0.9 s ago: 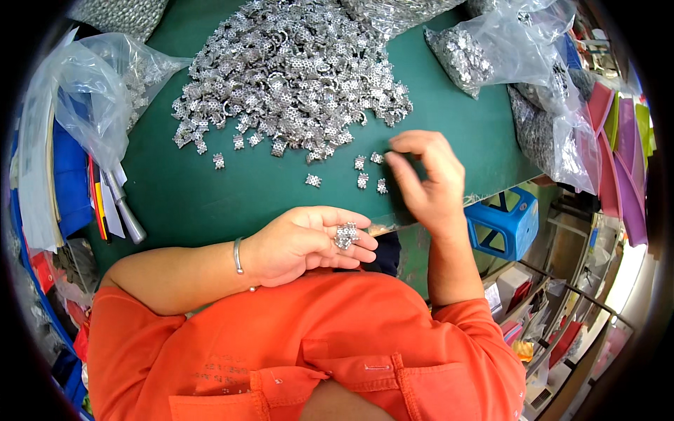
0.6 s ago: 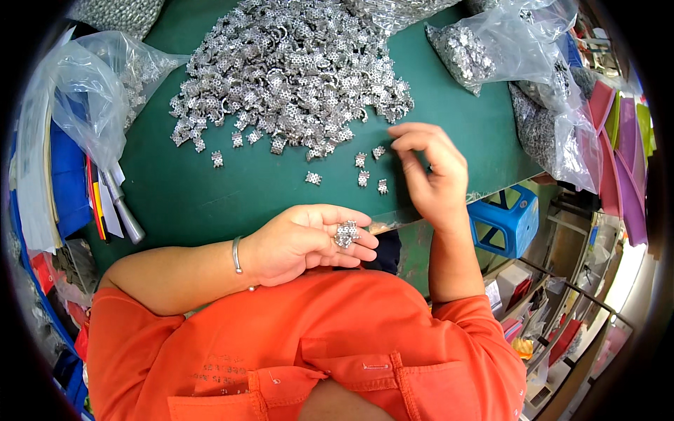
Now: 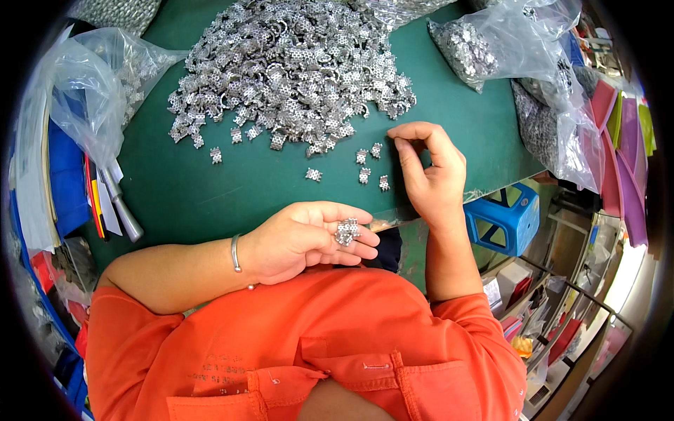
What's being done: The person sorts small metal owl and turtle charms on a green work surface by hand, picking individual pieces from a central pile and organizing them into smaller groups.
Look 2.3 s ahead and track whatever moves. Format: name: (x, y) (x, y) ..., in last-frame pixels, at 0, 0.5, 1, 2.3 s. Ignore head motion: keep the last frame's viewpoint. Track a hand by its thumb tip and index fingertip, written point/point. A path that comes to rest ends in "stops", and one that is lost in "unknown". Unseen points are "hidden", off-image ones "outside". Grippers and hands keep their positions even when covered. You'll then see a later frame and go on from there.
small silver charm: (376, 151) (454, 156) (442, 161) (442, 161)
right hand: (395, 142)/(396, 135) (456, 149)/(461, 147) (396, 175)/(396, 177) (373, 172)/(378, 170)

